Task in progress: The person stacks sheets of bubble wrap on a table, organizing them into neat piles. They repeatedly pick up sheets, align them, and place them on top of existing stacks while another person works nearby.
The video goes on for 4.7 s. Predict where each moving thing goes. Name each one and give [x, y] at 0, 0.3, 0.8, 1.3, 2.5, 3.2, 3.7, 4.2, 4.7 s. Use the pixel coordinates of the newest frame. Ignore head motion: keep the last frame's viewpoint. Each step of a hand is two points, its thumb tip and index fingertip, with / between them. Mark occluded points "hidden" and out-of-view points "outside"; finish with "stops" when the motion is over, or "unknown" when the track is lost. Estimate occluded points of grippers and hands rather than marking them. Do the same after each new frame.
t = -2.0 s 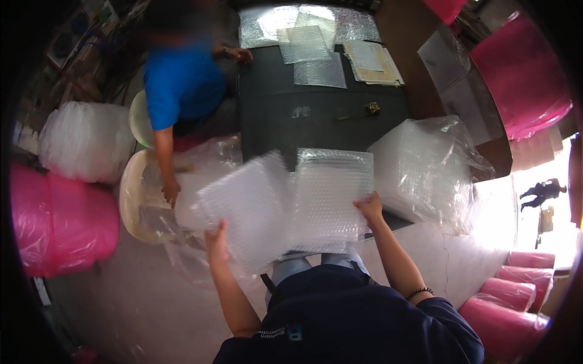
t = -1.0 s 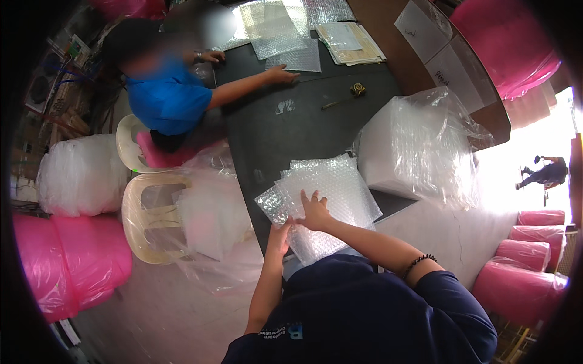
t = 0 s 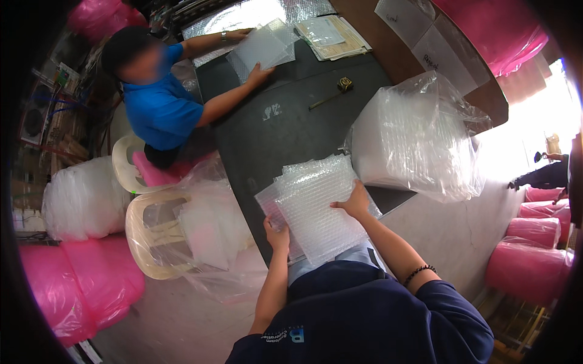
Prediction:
stack of bubble wrap sheets: [319, 207] [324, 205] [311, 201] [311, 200] [332, 197] [333, 188] [346, 195] [492, 197] [481, 121]
large clear plastic bag of bubble wrap: [417, 138] [417, 138] [417, 138] [417, 138] [417, 138] [417, 138] [417, 138] [417, 138] [393, 122]
single bubble wrap sheet: [269, 205] [247, 214] [254, 197] hidden [387, 189] stops
left hand: [284, 222]/[269, 214] [227, 225]/[222, 213] [278, 213]/[267, 207] [274, 210]/[263, 203] [290, 197]/[293, 190] [303, 199]/[298, 188] [308, 202]/[307, 179] [446, 112]/[439, 64] [412, 58]/[404, 61]
right hand: [333, 205]/[357, 179] [343, 204]/[371, 187] [330, 201]/[356, 191] [335, 202]/[335, 188] [342, 230]/[336, 212] [330, 220]/[330, 192] [378, 208]/[385, 176] [490, 242]/[491, 230] [483, 163]/[489, 158]

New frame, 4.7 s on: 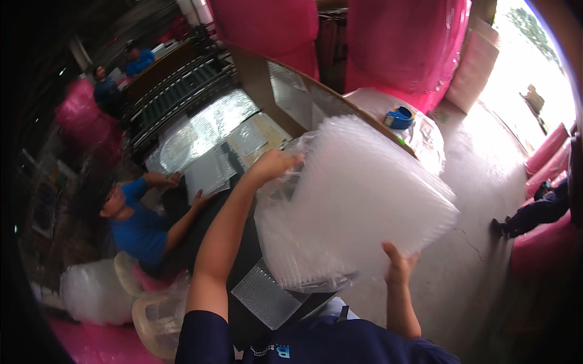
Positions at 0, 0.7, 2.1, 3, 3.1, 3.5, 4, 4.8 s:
stack of bubble wrap sheets: [373, 196] [301, 176] [327, 184] hidden hidden hidden hidden hidden
large clear plastic bag of bubble wrap: [291, 227] [300, 244] [325, 195] [341, 198] [342, 194] [338, 207] stops
single bubble wrap sheet: [269, 294] [269, 294] [269, 294] [269, 294] [269, 294] [269, 294] [269, 294] [241, 308]
stack of bubble wrap sheets: hidden hidden hidden [202, 315] [202, 315] [202, 315] [204, 328] [190, 331]
left hand: [288, 160]/[286, 163] [342, 280]/[346, 260] [357, 219]/[378, 218] [322, 214]/[315, 194] [234, 240]/[227, 233] [206, 331]/[215, 326] [211, 333]/[217, 326] [198, 359]/[201, 349]
right hand: [388, 243]/[407, 224] [319, 212]/[347, 192] [359, 96]/[354, 96] [379, 172]/[364, 146] [391, 171]/[387, 149] [265, 299]/[254, 292] [258, 305]/[253, 298] [272, 316]/[271, 305]

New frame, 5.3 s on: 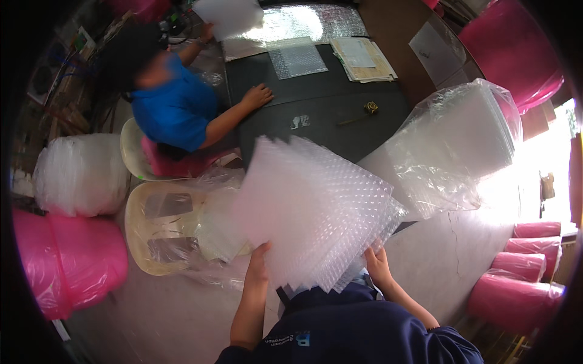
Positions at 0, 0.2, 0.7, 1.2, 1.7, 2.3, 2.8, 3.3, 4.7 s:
single bubble wrap sheet: [373, 227] [401, 237] [339, 247] hidden hidden hidden hidden hidden hidden
stack of bubble wrap sheets: [305, 211] [339, 204] [311, 198] [312, 205] [313, 206] [313, 215] [314, 222] [311, 234] [311, 243]
left hand: [266, 240]/[278, 232] [283, 228]/[299, 223] [293, 219]/[287, 212] [278, 222]/[271, 214] [292, 239]/[274, 228] [280, 237]/[279, 227] [298, 236]/[281, 221] [293, 243]/[285, 235] [292, 250]/[269, 236]
right hand: [364, 246]/[362, 234] [389, 255]/[387, 245] [358, 245]/[364, 251] [357, 191]/[360, 189] [313, 206]/[316, 203] [331, 185]/[348, 172] [351, 165]/[350, 154] [305, 182]/[312, 172] [341, 204]/[357, 193]

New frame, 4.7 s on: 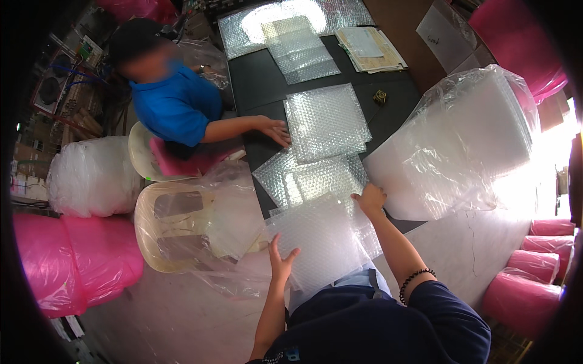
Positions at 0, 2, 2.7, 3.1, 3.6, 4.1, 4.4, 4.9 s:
single bubble wrap sheet: [328, 182] [374, 140] [326, 89] [326, 89] [326, 89] [326, 89] [335, 88] [319, 131]
left hand: [299, 249]/[276, 233] [293, 252]/[287, 238] [297, 261]/[289, 245] [298, 253]/[290, 241] [294, 260]/[285, 247] [292, 248]/[282, 241] [296, 247]/[279, 237] [292, 251]/[278, 239]
right hand: [351, 200]/[369, 188] [421, 151]/[409, 152] [334, 191]/[333, 183] [303, 273]/[304, 267] [346, 185]/[353, 171] [322, 274]/[327, 277] [322, 90]/[338, 72] [340, 148]/[365, 135]

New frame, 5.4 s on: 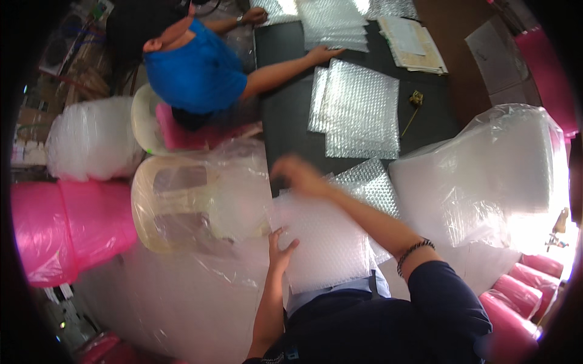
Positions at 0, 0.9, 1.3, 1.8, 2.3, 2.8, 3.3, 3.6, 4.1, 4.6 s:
stack of bubble wrap sheets: [323, 238] [326, 233] [320, 234] [324, 232] [322, 232] [321, 236] [318, 230] [321, 232] [320, 223] [317, 233]
single bubble wrap sheet: [360, 105] [346, 115] [349, 113] [398, 155] hidden hidden hidden hidden hidden hidden
single bubble wrap sheet: [363, 136] [363, 136] [363, 136] [363, 136] [363, 136] [363, 136] [366, 122] [384, 106] hidden hidden
left hand: [298, 243]/[285, 230] [294, 240]/[291, 228] [293, 249]/[283, 230] [295, 249]/[288, 235] [301, 249]/[281, 230] [279, 244]/[284, 232] [292, 243]/[280, 230] [295, 242]/[282, 229] [248, 231]/[274, 221] [287, 243]/[266, 221]
right hand: [291, 176]/[280, 168] [359, 160]/[351, 150] [332, 160]/[337, 137] [470, 133]/[468, 129] [292, 170]/[284, 161] [358, 186]/[339, 188] [353, 153]/[356, 135] [408, 104]/[406, 102] [261, 251]/[259, 241] [338, 241]/[365, 222]

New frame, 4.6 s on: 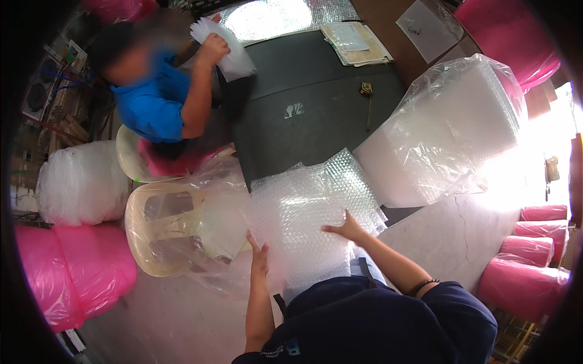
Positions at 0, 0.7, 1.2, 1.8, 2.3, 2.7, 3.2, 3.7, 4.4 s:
stack of bubble wrap sheets: [301, 227] [302, 150] [314, 149] [309, 139] [309, 138] [311, 143] [311, 143] [310, 140] [305, 111]
left hand: [274, 242]/[252, 228] [282, 203]/[272, 176] [273, 173]/[277, 162] [283, 170]/[270, 153] [265, 164]/[271, 155] [291, 174]/[266, 156] [291, 173]/[268, 153] [261, 166]/[275, 162] [287, 154]/[277, 138]
right hand: [321, 230]/[345, 210] [354, 169]/[352, 121] [297, 211]/[284, 183] [313, 189]/[315, 156] [309, 179]/[309, 156] [311, 181]/[309, 133] [316, 179]/[310, 153] [312, 173]/[292, 133] [319, 143]/[329, 76]

